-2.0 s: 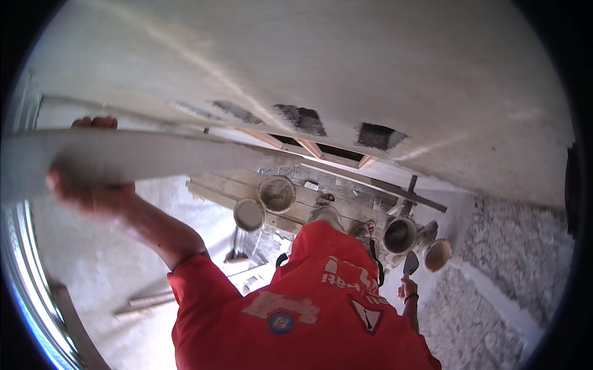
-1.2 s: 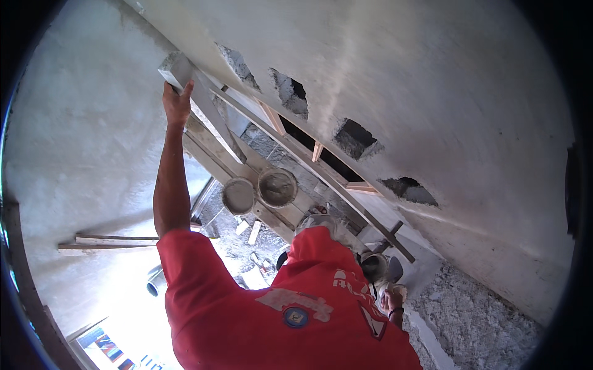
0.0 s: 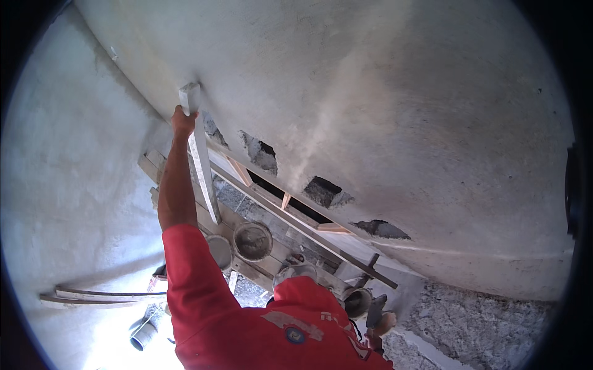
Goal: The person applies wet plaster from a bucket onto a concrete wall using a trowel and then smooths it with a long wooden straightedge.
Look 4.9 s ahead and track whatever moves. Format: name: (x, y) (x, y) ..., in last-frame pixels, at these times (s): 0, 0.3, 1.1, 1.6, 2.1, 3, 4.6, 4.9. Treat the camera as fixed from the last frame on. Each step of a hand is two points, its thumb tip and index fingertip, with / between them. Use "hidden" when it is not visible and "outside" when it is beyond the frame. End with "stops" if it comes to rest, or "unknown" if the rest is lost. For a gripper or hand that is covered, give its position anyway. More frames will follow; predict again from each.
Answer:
long grey straightedge: (201, 157) (200, 155) (201, 162) (208, 171) stops
wooden-handled trowel: (375, 315) (372, 313) (365, 323) (355, 340) (354, 343) (360, 338) (339, 349) (354, 344)
left hand: (197, 113)/(184, 109) (195, 110)/(182, 104) (205, 158)/(188, 160) (298, 241)/(292, 237) (310, 253)/(302, 248) (347, 257)/(341, 255) (328, 250)/(322, 244) (346, 265)/(339, 258)
right hand: (366, 334)/(368, 335) (361, 333)/(363, 333) (351, 334)/(352, 334) (344, 346)/(340, 348) (343, 347)/(338, 351) (347, 340)/(342, 345) (331, 352)/(327, 354) (345, 350)/(343, 353)

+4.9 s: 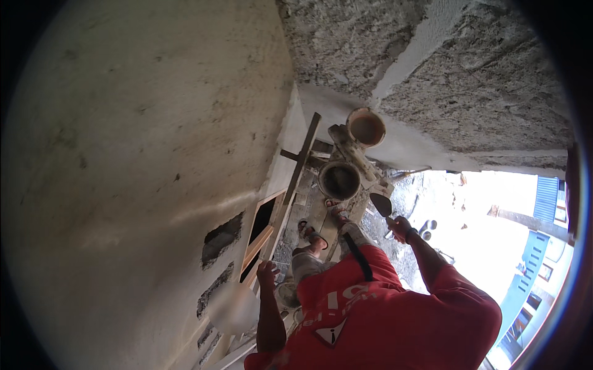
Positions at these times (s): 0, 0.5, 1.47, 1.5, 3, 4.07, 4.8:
wooden-handled trowel: (383, 208) (368, 181) (353, 191) stops
orange water bucket: (365, 129) (365, 129) (367, 127) (367, 127) (363, 162) (372, 152) (369, 130)
left hand: (270, 261)/(267, 260) (315, 215)/(312, 213) (329, 186)/(325, 184) (328, 185)/(324, 183) (331, 194)/(328, 186) (331, 195)/(326, 188) (335, 205)/(334, 199)
right hand: (388, 227)/(393, 224) (370, 197)/(372, 195) (381, 138)/(379, 136) (377, 138)/(375, 134) (386, 177)/(387, 168) (392, 171)/(393, 165) (381, 141)/(380, 137)

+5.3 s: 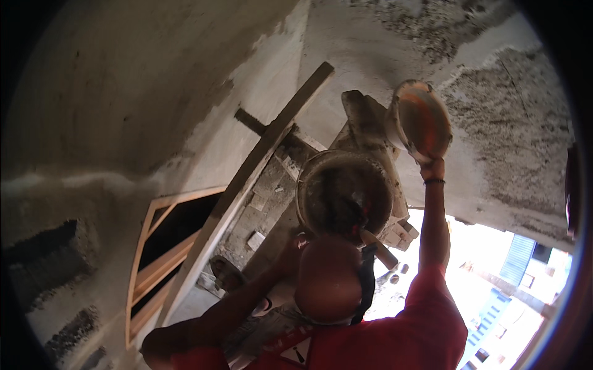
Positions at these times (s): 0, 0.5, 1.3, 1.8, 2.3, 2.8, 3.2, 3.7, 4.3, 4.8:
wooden-handled trowel: (364, 233) (364, 233) (359, 230) (377, 187) (355, 211) (372, 181) (360, 205) (354, 207) hidden hidden
orange water bucket: (420, 121) (430, 139) (419, 114) stops
plaster-crusted mixing bucket: (345, 197) (345, 197) (345, 197) (346, 192) (345, 192) (345, 196) (347, 193) (350, 193) (336, 160) (336, 155)
left hand: (313, 250)/(317, 244) (321, 245)/(320, 248) (315, 222)/(306, 203) (326, 221)/(323, 211) (321, 221)/(316, 207) (319, 222)/(317, 212) (323, 217)/(320, 204) (323, 220)/(323, 220) (315, 181)/(315, 181) (310, 171)/(311, 172)
right hand: (431, 151)/(427, 144) (441, 168)/(438, 160) (376, 246)/(375, 237) (397, 214)/(389, 197) (383, 238)/(374, 226) (387, 200)/(382, 186) (377, 225)/(374, 221) (370, 230)/(373, 234) (377, 180)/(379, 171) (358, 163)/(360, 157)

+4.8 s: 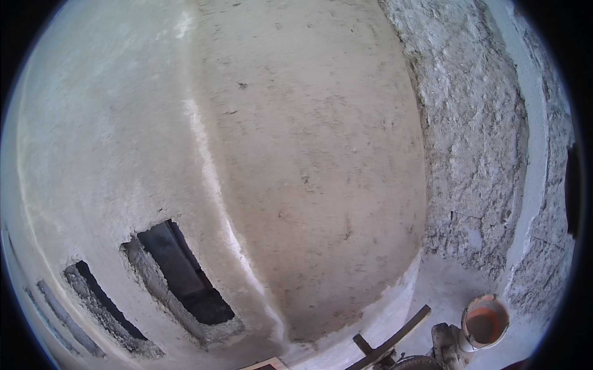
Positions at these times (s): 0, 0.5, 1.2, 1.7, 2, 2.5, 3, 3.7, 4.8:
plaster-crusted mixing bucket: (415, 364) outside outside outside outside outside outside hidden outside
left hand: outside outside outside outside outside outside outside (396, 368)/(396, 369) outside
right hand: (429, 368)/(433, 364) outside outside outside outside outside outside outside/(428, 369) outside

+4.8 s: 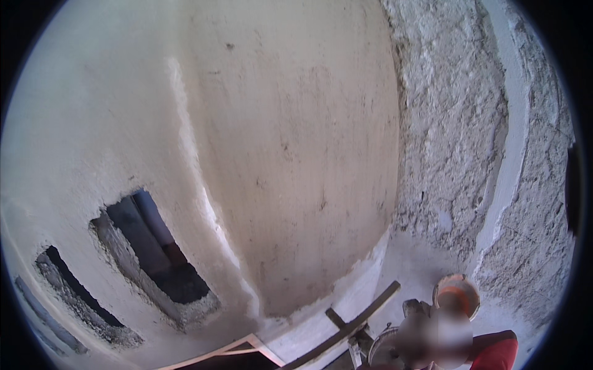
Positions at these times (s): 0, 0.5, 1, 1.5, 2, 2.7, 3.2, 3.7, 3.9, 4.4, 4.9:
wooden-handled trowel: hidden (406, 369) (400, 355) outside (408, 359) (387, 368) (408, 347) outside (408, 351) (397, 369) (402, 361)
plaster-crusted mixing bucket: (391, 350) (400, 356) (393, 359) stops
left hand: (374, 354)/(374, 353) outside outside outside outside/(370, 369) outside outside outside outside outside outside
right hand: (405, 361)/(405, 359) outside (412, 363)/(410, 361) outside (418, 369)/(420, 369) outside (416, 353)/(420, 351) outside (414, 357)/(414, 352) outside outside/(398, 364)

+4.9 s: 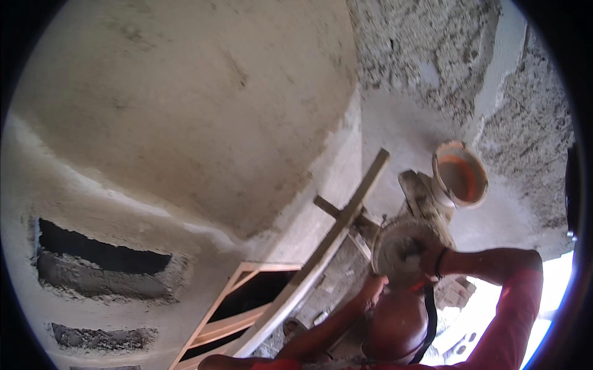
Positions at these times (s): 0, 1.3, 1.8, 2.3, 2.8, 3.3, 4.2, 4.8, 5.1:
wooden-handled trowel: (412, 253) hidden (401, 219) (373, 242) (353, 246) (207, 366) outside outside outside
plaster-crusted mixing bucket: (407, 252) (407, 253) (391, 243) (368, 237) (289, 262) (211, 350) outside outside outside
left hand: (387, 277)/(388, 278) (381, 260)/(380, 264) (370, 265)/(366, 250) (351, 269)/(346, 257) (276, 338)/(270, 307) outside outside unknown
right hand: (413, 265)/(409, 256) (424, 271)/(424, 264) (413, 230)/(414, 226) (398, 253)/(394, 250) (409, 272)/(393, 257) outside/(213, 351) outside outside outside

